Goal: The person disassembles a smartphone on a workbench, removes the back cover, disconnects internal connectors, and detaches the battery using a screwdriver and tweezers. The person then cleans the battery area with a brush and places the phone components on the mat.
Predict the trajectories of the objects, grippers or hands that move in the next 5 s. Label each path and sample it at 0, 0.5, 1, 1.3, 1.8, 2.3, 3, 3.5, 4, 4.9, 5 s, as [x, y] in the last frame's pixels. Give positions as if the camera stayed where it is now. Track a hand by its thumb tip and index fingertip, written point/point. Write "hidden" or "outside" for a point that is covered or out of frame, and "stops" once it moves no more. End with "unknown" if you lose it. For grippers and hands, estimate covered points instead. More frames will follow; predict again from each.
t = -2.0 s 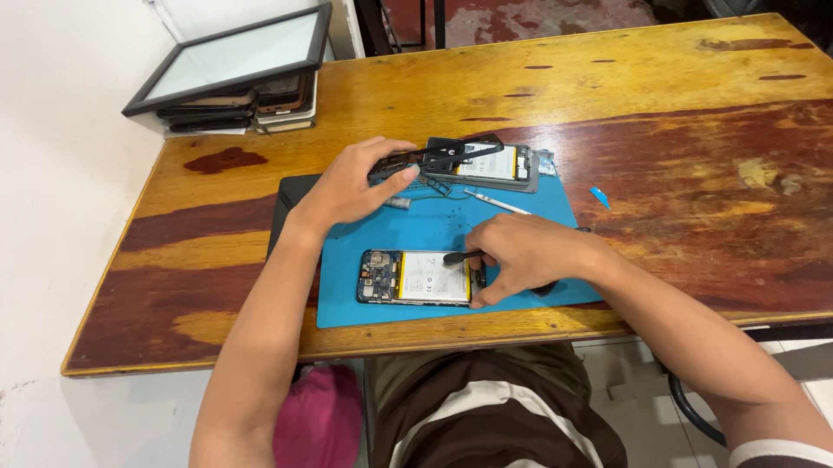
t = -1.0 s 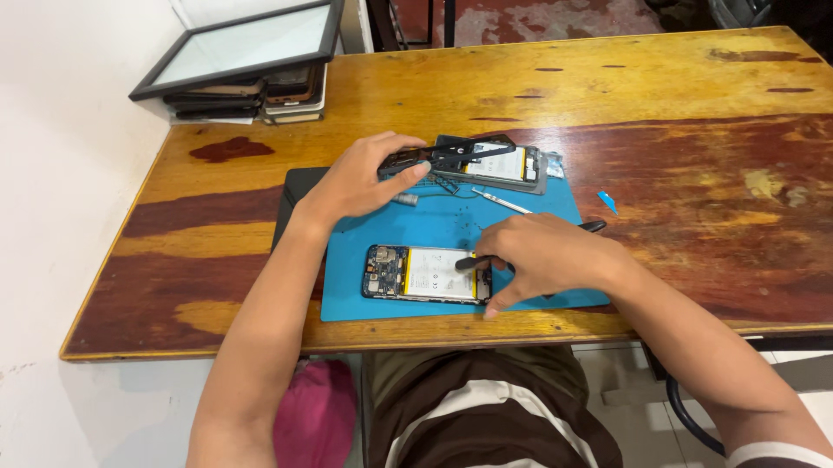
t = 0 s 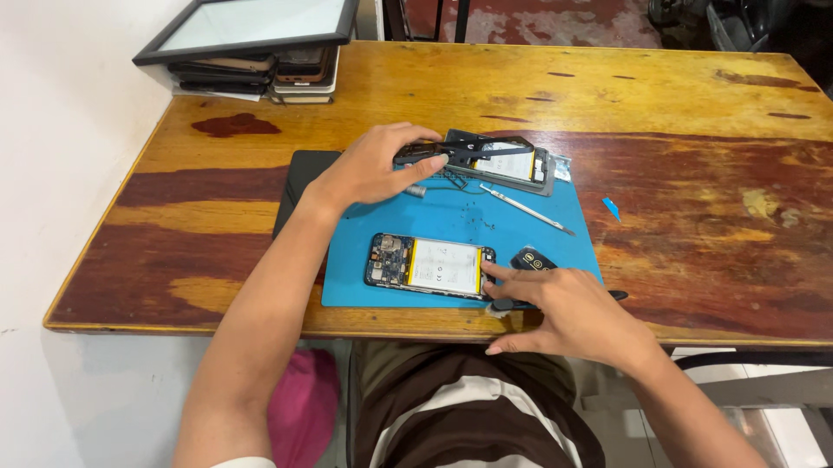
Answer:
black-handled cleaning brush: [547, 303] [543, 322] [542, 327] [552, 329] [616, 262] [564, 254] [567, 256] [594, 261] stops
opened smartphone with white battery: [429, 266] [429, 266] [429, 266] [429, 266] [429, 266] [429, 266] [429, 266] [430, 263] [431, 263] [418, 256] [426, 249]
black plastic phone midframe: [462, 151] [462, 150] [476, 167] [468, 203] [451, 230] [422, 251] [431, 261] [424, 260] [425, 261] [410, 255] [417, 248]
left hand: [443, 165]/[437, 140] [440, 167]/[433, 140] [455, 187]/[452, 157] [449, 214]/[459, 173] [427, 258]/[438, 181] [394, 282]/[409, 214] [404, 295]/[415, 231] [404, 290]/[410, 234] [402, 296]/[408, 227] [363, 240]/[368, 216] [375, 257]/[366, 214]
right hand: [495, 355]/[493, 293] [485, 343]/[494, 296] [482, 340]/[488, 297] [484, 340]/[495, 293] [549, 265]/[560, 236] [523, 235]/[523, 207] [508, 237]/[508, 212] [467, 307]/[486, 237] [465, 310]/[479, 235] [456, 293]/[484, 212] [461, 286]/[492, 206]

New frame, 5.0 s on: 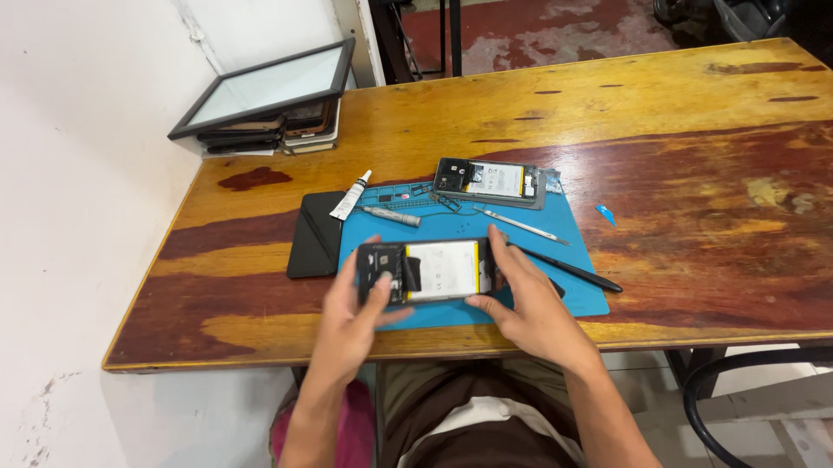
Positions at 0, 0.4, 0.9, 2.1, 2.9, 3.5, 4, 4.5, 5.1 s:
opened smartphone with white battery: [427, 272] [433, 272] [452, 255] [441, 274] [457, 299] [468, 294] [470, 279] [462, 281] [453, 306]
black plastic phone midframe: [424, 272] [430, 273] [449, 254] [439, 274] [454, 299] [466, 293] [468, 279] [460, 281] [454, 307]
left hand: [384, 284]/[375, 245] [395, 292]/[389, 257] [408, 272]/[412, 250] [363, 264]/[403, 256] [394, 266]/[425, 272] [419, 271]/[425, 298] [418, 257]/[439, 264] [451, 318]/[444, 294] [442, 314]/[440, 298]
right hand: [471, 305]/[492, 224] [482, 305]/[499, 234] [521, 273]/[519, 229] [515, 274]/[504, 250] [511, 277]/[512, 292] [514, 265]/[520, 278] [512, 244]/[513, 256] [528, 268]/[513, 236] [512, 308]/[488, 289]

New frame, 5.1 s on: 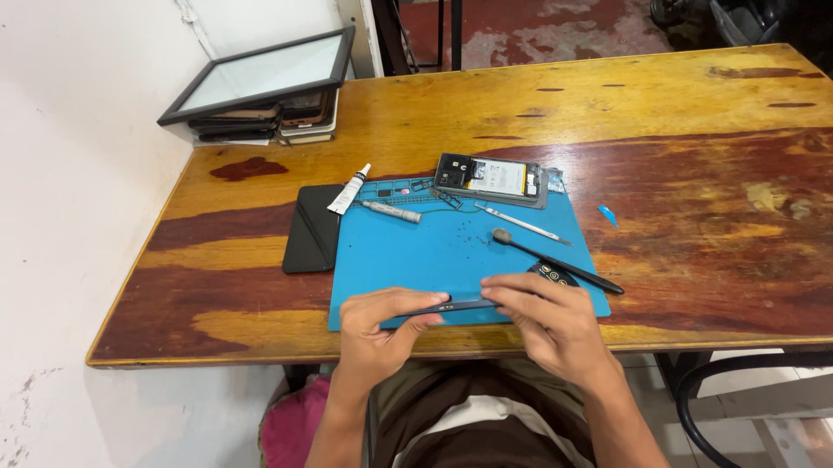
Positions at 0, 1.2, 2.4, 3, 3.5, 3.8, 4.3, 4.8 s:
black-handled cleaning brush: [558, 263] [558, 263] [558, 263] [558, 263] [558, 263] [558, 263] [556, 252] [462, 254]
opened smartphone with white battery: [453, 306] [449, 304] [443, 298] [448, 297] [451, 285] stops
black plastic phone midframe: [453, 306] [449, 306] [440, 298] [445, 297] [448, 286] stops
left hand: [441, 313]/[439, 297] [390, 307]/[404, 296] [426, 326]/[408, 267] [429, 329]/[416, 269] [436, 272]/[440, 225] [420, 171]/[416, 164] [409, 176]/[406, 169] [404, 177]/[391, 166]
right hand: [511, 308]/[488, 289] [531, 317]/[493, 293] [483, 331]/[482, 278] [478, 330]/[478, 265] [509, 233]/[519, 205] [506, 178]/[522, 178] [557, 250]/[557, 247] [464, 262]/[449, 252]

